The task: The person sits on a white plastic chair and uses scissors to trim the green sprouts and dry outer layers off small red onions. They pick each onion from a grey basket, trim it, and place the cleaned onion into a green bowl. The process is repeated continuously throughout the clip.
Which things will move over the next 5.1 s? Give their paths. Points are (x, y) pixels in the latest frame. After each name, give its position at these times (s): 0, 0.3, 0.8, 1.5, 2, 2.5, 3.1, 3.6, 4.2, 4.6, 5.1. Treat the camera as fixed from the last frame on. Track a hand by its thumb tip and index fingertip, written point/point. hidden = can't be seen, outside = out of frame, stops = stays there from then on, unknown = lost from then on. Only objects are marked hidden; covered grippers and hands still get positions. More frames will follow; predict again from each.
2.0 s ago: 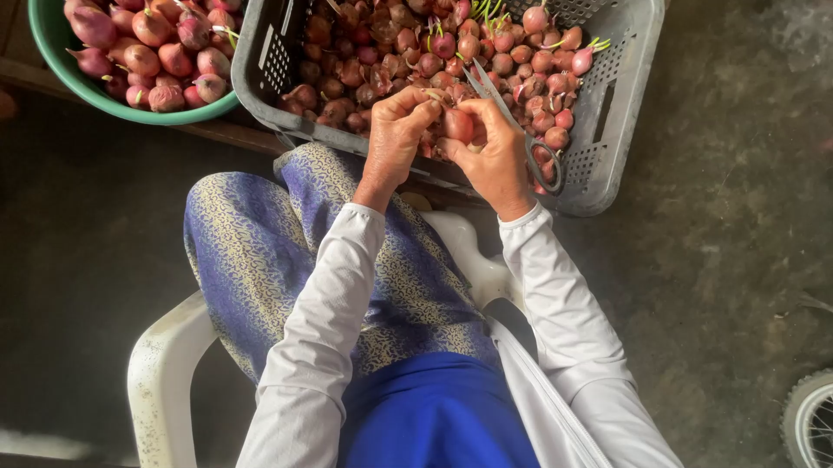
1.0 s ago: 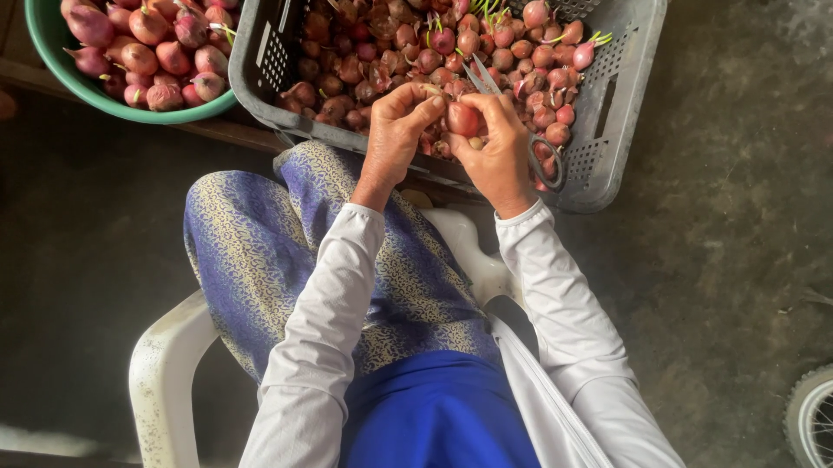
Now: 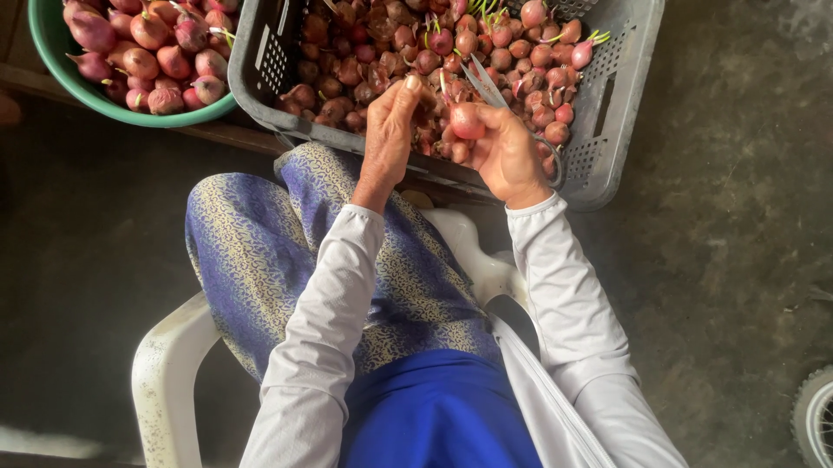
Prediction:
small red onion with pale sprout: (466, 121) (463, 119) (456, 118) (462, 126) (482, 106) (460, 109) (444, 106) (455, 122) (451, 127) (450, 116) (439, 105)
left hand: (414, 79)/(431, 106) (438, 102)/(439, 108) (433, 99)/(428, 113) (429, 96)/(427, 106) (425, 101)/(416, 70) (446, 110)/(445, 104) (429, 101)/(434, 89) (459, 122)/(456, 108) (445, 111)/(447, 107) (437, 108)/(447, 94) (424, 95)/(436, 94)
right hand: (474, 112)/(451, 118) (472, 109)/(448, 113) (441, 124)/(448, 112) (470, 101)/(450, 127) (485, 97)/(472, 98) (451, 118)/(461, 102) (499, 100)/(505, 120) (459, 108)/(467, 105) (515, 88)/(505, 105) (506, 102)/(518, 74) (473, 107)/(470, 107)

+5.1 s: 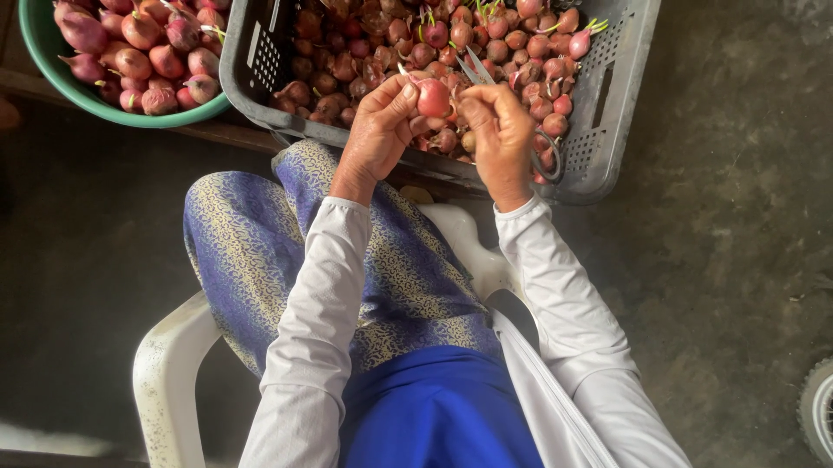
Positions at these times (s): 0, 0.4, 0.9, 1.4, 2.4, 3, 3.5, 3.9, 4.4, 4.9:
small red onion with pale sprout: (432, 97) (425, 97) (416, 91) (434, 98) stops
left hand: (417, 87)/(429, 86) (411, 85)/(410, 92) (400, 74)/(412, 81) (426, 91)/(436, 93) (421, 83)/(437, 84) (435, 113)/(431, 85) (432, 102)/(440, 76) (443, 118)/(439, 81) (434, 102)/(433, 91) (431, 97)/(444, 90)
right hand: (466, 98)/(463, 98) (473, 95)/(468, 103) (479, 96)/(476, 110) (454, 103)/(460, 107) (471, 92)/(474, 101) (458, 102)/(459, 97) (505, 79)/(488, 112) (467, 106)/(467, 117) (455, 103)/(460, 98) (482, 92)/(481, 100)

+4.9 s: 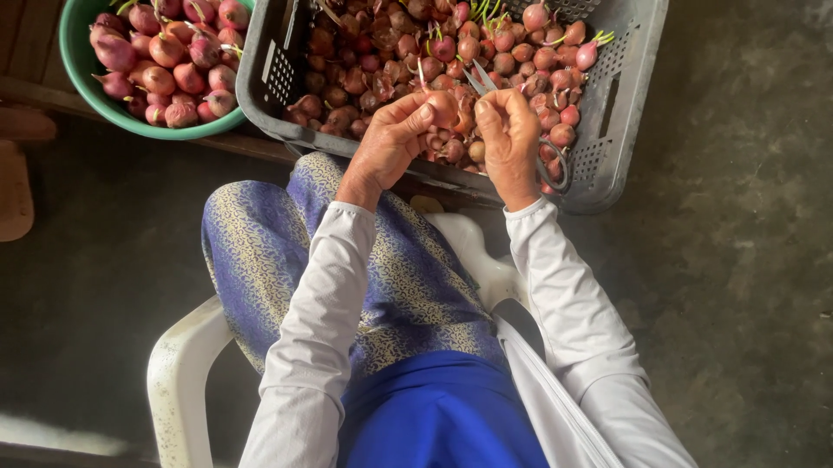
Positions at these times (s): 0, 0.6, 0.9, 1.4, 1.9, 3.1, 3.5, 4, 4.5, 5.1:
small red onion with pale sprout: (441, 108) (286, 43) (141, 11) (183, 6) (192, 9) (211, 18) stops
grey-handled scissors: (517, 124) (517, 124) (517, 124) (517, 124) (517, 124) (511, 113) (516, 127) (514, 120) (521, 76) (469, 70)
left hand: (432, 110)/(446, 103) (308, 60)/(285, 15) outside (190, 4)/(192, 5) (197, 19)/(197, 14) (428, 106)/(434, 83) (461, 128)/(482, 108) (375, 113)/(375, 107) (361, 114)/(353, 109) (380, 55)/(386, 42)
right hand: (482, 104)/(481, 113) (435, 135)/(433, 138) (431, 141)/(430, 147) (425, 138)/(425, 141) (425, 137)/(427, 140) (519, 123)/(519, 125) (520, 165)/(535, 131) (527, 163)/(536, 121) (537, 91)/(521, 99) (468, 139)/(486, 79)

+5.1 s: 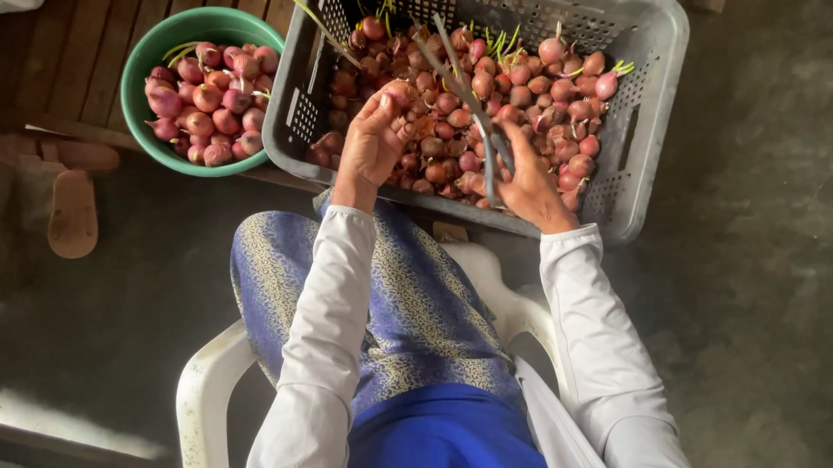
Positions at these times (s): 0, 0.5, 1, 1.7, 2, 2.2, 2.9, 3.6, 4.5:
grey-handled scissors: (476, 112) (452, 129) (446, 131) (445, 138) (445, 137) (445, 134) (442, 139) (439, 145) (436, 148)
small round red onion: (397, 95) (407, 101) (400, 101) (397, 105) (397, 107) (399, 113) (397, 119) (390, 120) (388, 125)
left hand: (391, 100)/(398, 87) (401, 117)/(405, 84) (396, 118)/(396, 80) (389, 112)/(397, 113) (389, 106)/(393, 117) (380, 99)/(398, 96) (376, 97)/(403, 96) (373, 91)/(386, 121) (387, 113)/(402, 113)
right hand: (474, 179)/(492, 121) (460, 196)/(478, 122) (450, 196)/(471, 124) (441, 209)/(468, 128) (440, 201)/(469, 125) (448, 190)/(467, 129) (461, 167)/(462, 128) (433, 212)/(464, 126) (431, 218)/(460, 136)

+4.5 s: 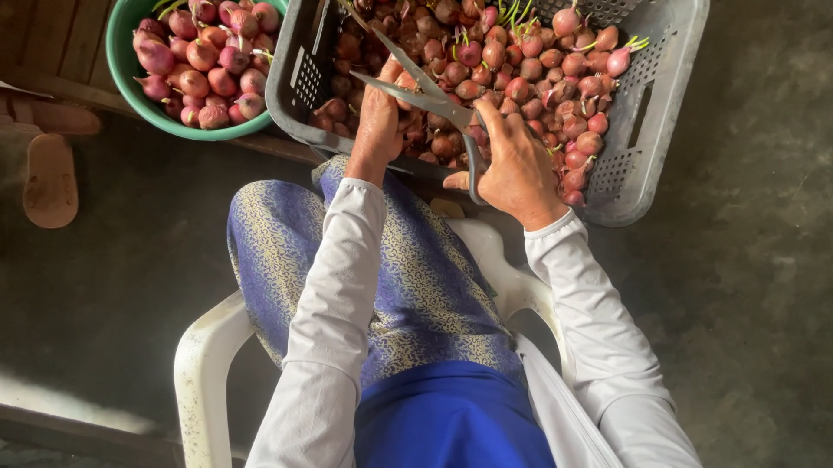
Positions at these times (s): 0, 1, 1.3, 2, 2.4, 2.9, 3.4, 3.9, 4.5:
grey-handled scissors: (456, 114) (466, 104) (472, 101) (474, 102) (483, 97) (476, 101) (490, 92) (486, 100) (511, 128)
small round red onion: (405, 88) (415, 68) (425, 74) (425, 69) (427, 66) (424, 67) (426, 68) (423, 66) (476, 106)
left hand: (404, 76)/(420, 76) (408, 66)/(424, 59) (410, 63)/(419, 58) (422, 80)/(422, 47) (419, 77)/(423, 50) (418, 75)/(423, 49) (415, 73)/(420, 47) (414, 76)/(418, 46) (472, 124)/(471, 86)
right hand: (445, 189)/(479, 103) (446, 165)/(492, 96) (461, 155)/(491, 103) (486, 135)/(494, 94) (462, 157)/(497, 101) (459, 169)/(496, 94) (483, 135)/(499, 111) (479, 146)/(501, 115) (511, 119)/(514, 93)

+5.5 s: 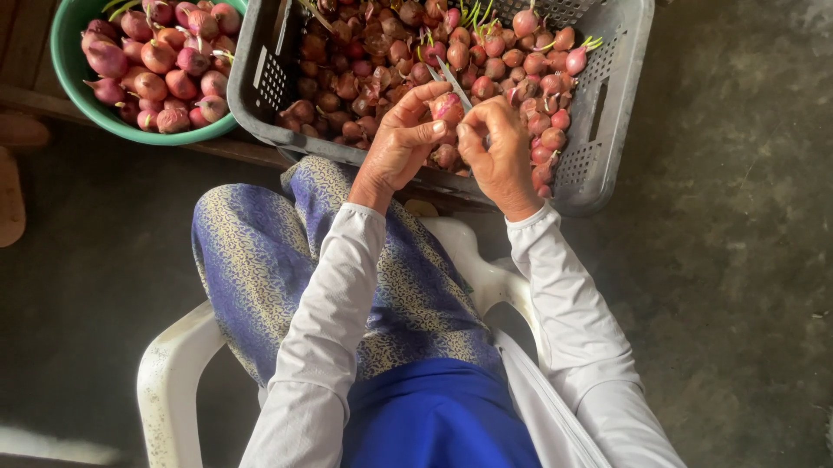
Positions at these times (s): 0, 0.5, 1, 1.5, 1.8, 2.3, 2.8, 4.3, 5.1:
left hand: (446, 127)/(446, 89) (449, 133)/(456, 98) (442, 124)/(449, 89) (443, 126)/(436, 83) (442, 123)/(449, 97) (438, 113)/(454, 98) stops
right hand: (464, 125)/(470, 131) (468, 118)/(474, 123) (509, 109)/(511, 98) (464, 116)/(462, 97) (467, 112)/(464, 119) (460, 119)/(465, 123) (501, 101)/(498, 111) (459, 125)/(461, 98) (467, 117)/(452, 94)

